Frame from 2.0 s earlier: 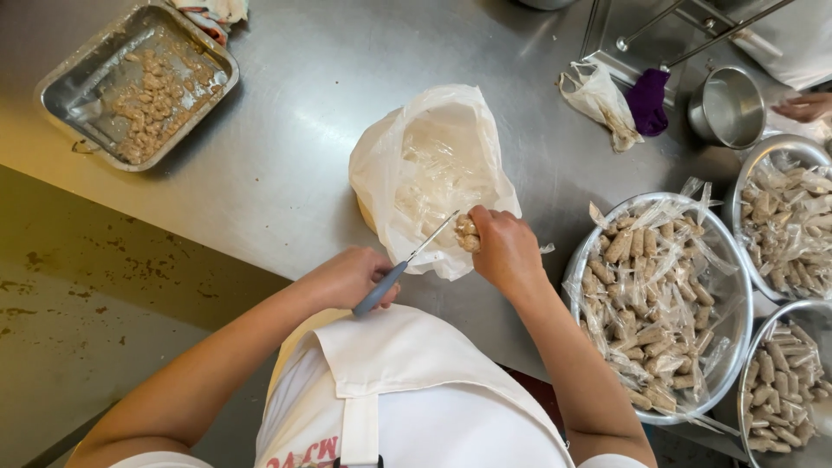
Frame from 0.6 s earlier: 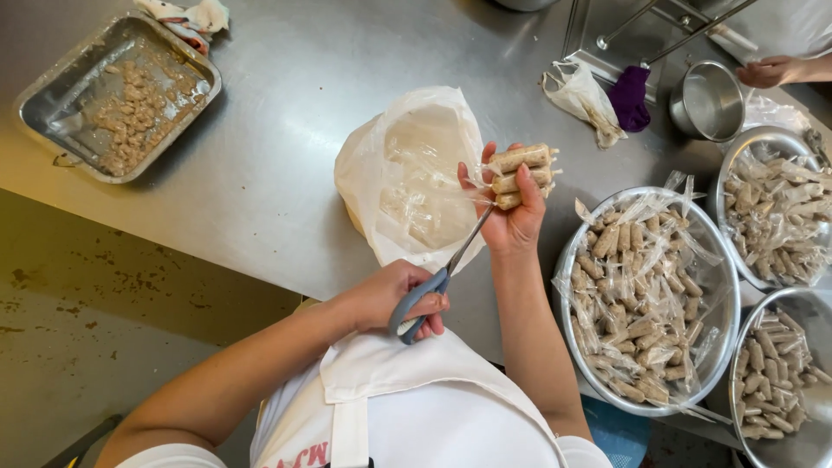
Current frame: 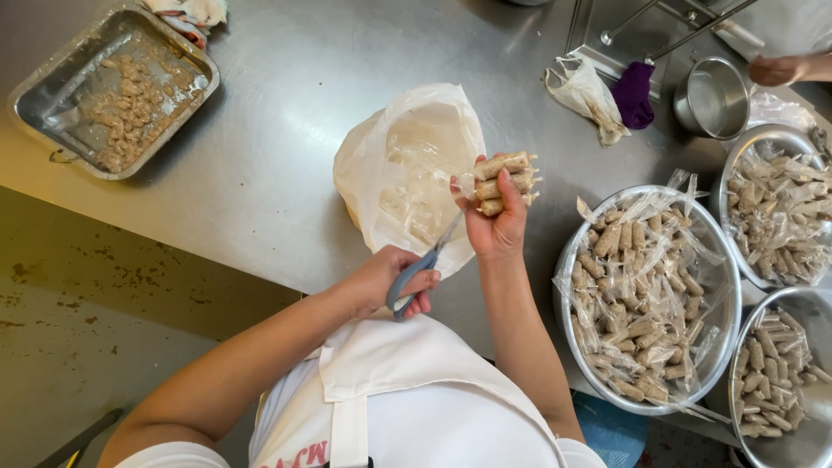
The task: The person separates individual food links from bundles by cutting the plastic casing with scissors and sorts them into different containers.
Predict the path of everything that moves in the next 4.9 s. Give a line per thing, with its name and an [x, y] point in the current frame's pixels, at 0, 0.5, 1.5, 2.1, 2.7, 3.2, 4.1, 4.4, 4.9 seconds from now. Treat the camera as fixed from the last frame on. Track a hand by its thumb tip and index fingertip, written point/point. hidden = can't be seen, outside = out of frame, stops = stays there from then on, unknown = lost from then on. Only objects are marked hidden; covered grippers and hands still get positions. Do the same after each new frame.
gray-handled scissors: [430, 259] [419, 261] [415, 268] [405, 254] [454, 241] [513, 267] [512, 283] [516, 283] [524, 285]
bunch of plastic-cased sausage links: [503, 183] [497, 191] [497, 199] [531, 217] hidden hidden hidden hidden hidden
bunch of plastic-cased sausage links: hidden hidden hidden hidden hidden [764, 346] [667, 300] [630, 308] [628, 294]
left hand: [439, 279]/[433, 290] [428, 284]/[420, 294] [423, 291]/[418, 301] [413, 271]/[407, 291] [461, 261]/[455, 272] [522, 286]/[511, 294] [521, 302]/[511, 305] [525, 303]/[515, 307] [531, 307]/[523, 310]
right hand: [504, 172]/[502, 158] [494, 181]/[493, 168] [481, 189]/[498, 181] [516, 199]/[525, 218] [663, 341]/[660, 337] [758, 335]/[776, 340] [651, 316]/[688, 292] [615, 321]/[633, 307] [617, 305]/[629, 279]

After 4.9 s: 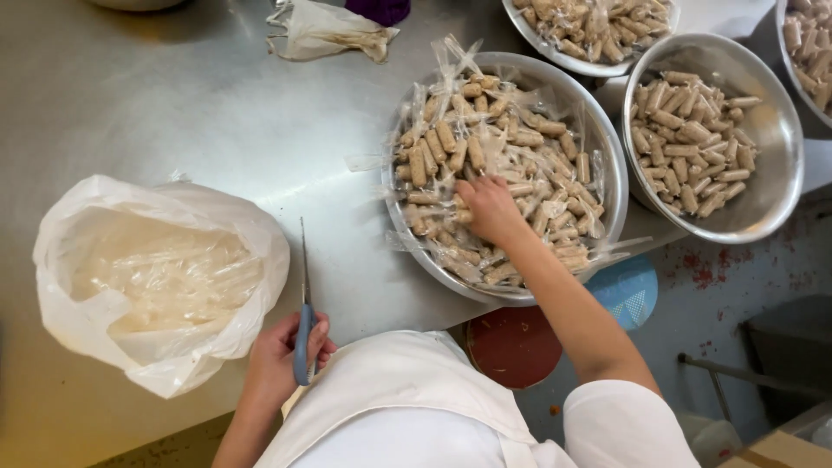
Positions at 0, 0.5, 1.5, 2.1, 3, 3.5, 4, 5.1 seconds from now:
gray-handled scissors: [307, 308] [273, 350] [178, 386] [155, 400] [156, 389] [124, 392] [143, 406] [155, 376]
bunch of plastic-cased sausage links: [463, 208] [397, 195] [213, 272] [230, 257] [223, 283] [170, 289] [167, 221] [199, 225]
left hand: [327, 325]/[330, 329] [284, 391]/[279, 361] [194, 425]/[193, 422] [166, 442]/[184, 428] [172, 413]/[186, 417] [145, 418]/[159, 423] [161, 437]/[180, 441] [175, 392]/[188, 404]
right hand: [461, 225]/[453, 194] [381, 229]/[381, 191] [230, 306]/[214, 274] [249, 263]/[233, 248] [242, 286]/[215, 272] [189, 306]/[155, 287] [150, 223]/[142, 202] [180, 222]/[191, 209]

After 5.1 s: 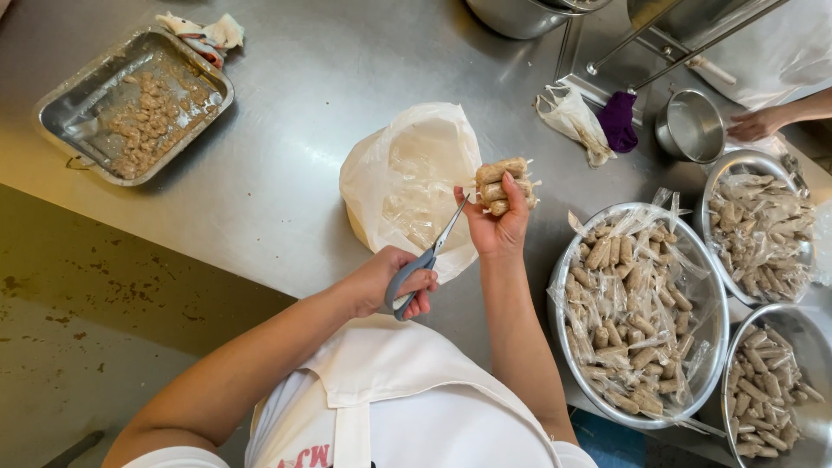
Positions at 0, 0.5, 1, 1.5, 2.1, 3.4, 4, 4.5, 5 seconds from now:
gray-handled scissors: [430, 256] [432, 261] [423, 258] [430, 254] [475, 271] [509, 271] [513, 275] [524, 284] [493, 286]
bunch of plastic-cased sausage links: [504, 186] [502, 196] [504, 212] [819, 355] hidden hidden hidden hidden hidden
bunch of plastic-cased sausage links: hidden hidden hidden hidden hidden [684, 272] [704, 300] [685, 277] [635, 278]
left hand: [436, 277]/[431, 291] [439, 288]/[435, 299] [429, 282]/[427, 290] [436, 273]/[436, 284] [483, 291]/[476, 297] [519, 293]/[510, 295] [523, 295]/[513, 300] [532, 305]/[523, 310] [501, 310]/[494, 307]
right hand: [505, 176]/[503, 172] [507, 183]/[502, 182] [511, 197]/[504, 203] [798, 336]/[776, 335] [660, 313]/[674, 299] [669, 281]/[668, 276] [695, 299]/[705, 318] [668, 280]/[668, 283] [633, 268]/[644, 273]

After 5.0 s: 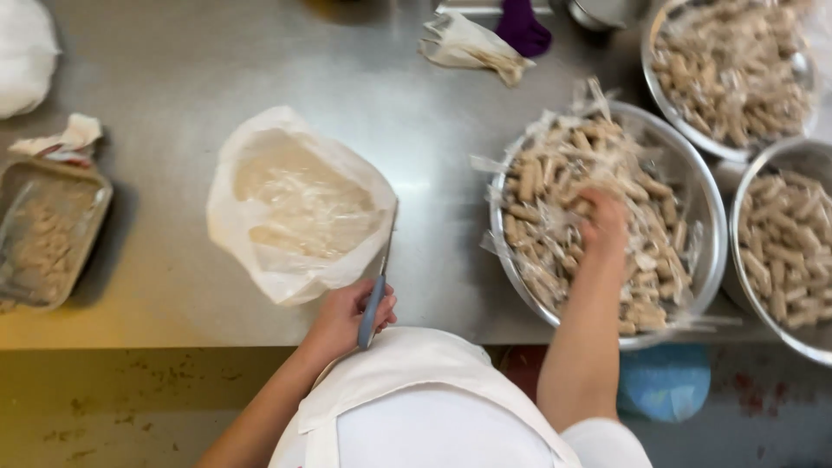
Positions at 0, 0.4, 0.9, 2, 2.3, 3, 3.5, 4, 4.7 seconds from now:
gray-handled scissors: [381, 278] [332, 296] [285, 293] [280, 300] [279, 300] [247, 305] [300, 293] stops
bunch of plastic-cased sausage links: [588, 192] [432, 191] [360, 212] [352, 224] [350, 233] [350, 237] [357, 156] [362, 172] [332, 183]
left hand: [394, 301]/[393, 298] [336, 330]/[333, 315] [292, 326]/[283, 329] [281, 336]/[280, 338] [278, 335]/[280, 333] [251, 329]/[254, 339] [310, 322]/[316, 335] [314, 313]/[317, 325] [307, 322]/[311, 327]
right hand: [578, 184]/[598, 182] [406, 211]/[416, 175] [360, 246]/[357, 212] [368, 243]/[360, 224] [370, 245]/[359, 231] [370, 247]/[356, 239] [349, 140]/[347, 137] [353, 157]/[352, 153] [353, 188]/[332, 161]

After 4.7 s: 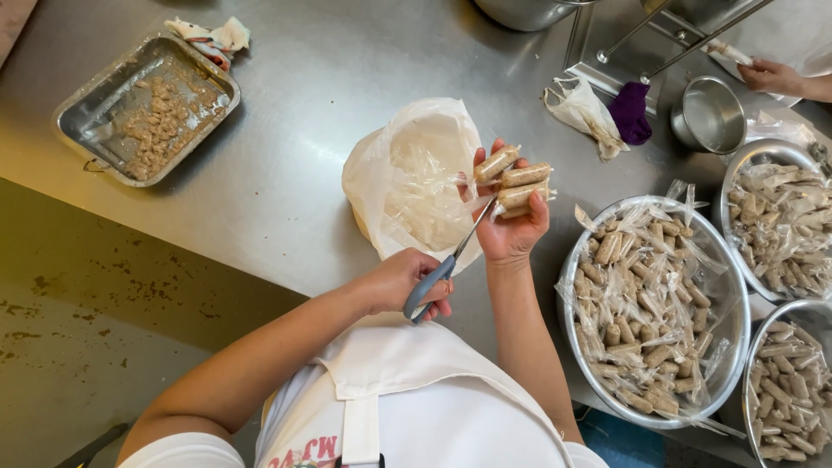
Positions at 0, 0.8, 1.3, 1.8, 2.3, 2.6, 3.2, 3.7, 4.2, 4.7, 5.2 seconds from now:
gray-handled scissors: [450, 261] [439, 271] [436, 256] [438, 260] [428, 258] [419, 250] [418, 254] [406, 236] [448, 229] [508, 255] [528, 275]
bunch of plastic-cased sausage links: [515, 182] [508, 184] [501, 192] [502, 199] [501, 207] [501, 214] [497, 213] [509, 224] outside hidden hidden
left hand: [450, 293]/[447, 299] [443, 300]/[438, 308] [443, 278]/[439, 291] [444, 290]/[439, 299] [434, 281]/[432, 293] [427, 272]/[426, 284] [423, 279]/[423, 287] [415, 251]/[414, 265] [453, 249]/[450, 259] [515, 274]/[508, 285] [536, 296]/[527, 300]
right hand: [535, 194]/[524, 164] [519, 184]/[523, 170] [507, 189]/[511, 179] [514, 197]/[512, 182] [510, 204]/[512, 191] [509, 213]/[512, 198] [502, 213]/[508, 201] [517, 222]/[523, 209] [820, 367]/[805, 367] [740, 347]/[724, 341] [657, 337]/[677, 327]

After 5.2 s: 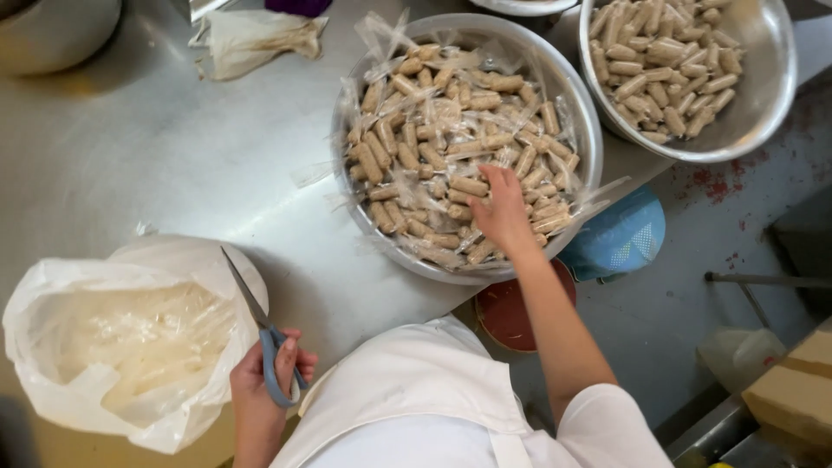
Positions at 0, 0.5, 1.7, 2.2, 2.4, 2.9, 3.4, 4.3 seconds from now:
gray-handled scissors: [266, 330] [330, 339] [334, 310] [335, 301] [343, 300] [344, 308] [279, 371] [190, 419]
bunch of plastic-cased sausage links: hidden hidden hidden [534, 125] [497, 142] [488, 188] [332, 210] [199, 316]
left hand: [290, 340]/[300, 339] [343, 357]/[343, 350] [350, 331]/[340, 324] [350, 323]/[336, 313] [356, 322]/[342, 312] [358, 330]/[347, 317] [297, 412]/[290, 388] [211, 446]/[211, 448]
right hand: [470, 199]/[478, 167] [578, 342]/[583, 336] [469, 209]/[457, 183] [517, 141]/[529, 114] [506, 162]/[499, 142] [509, 197]/[488, 179] [333, 247]/[323, 207] [224, 324]/[198, 306]

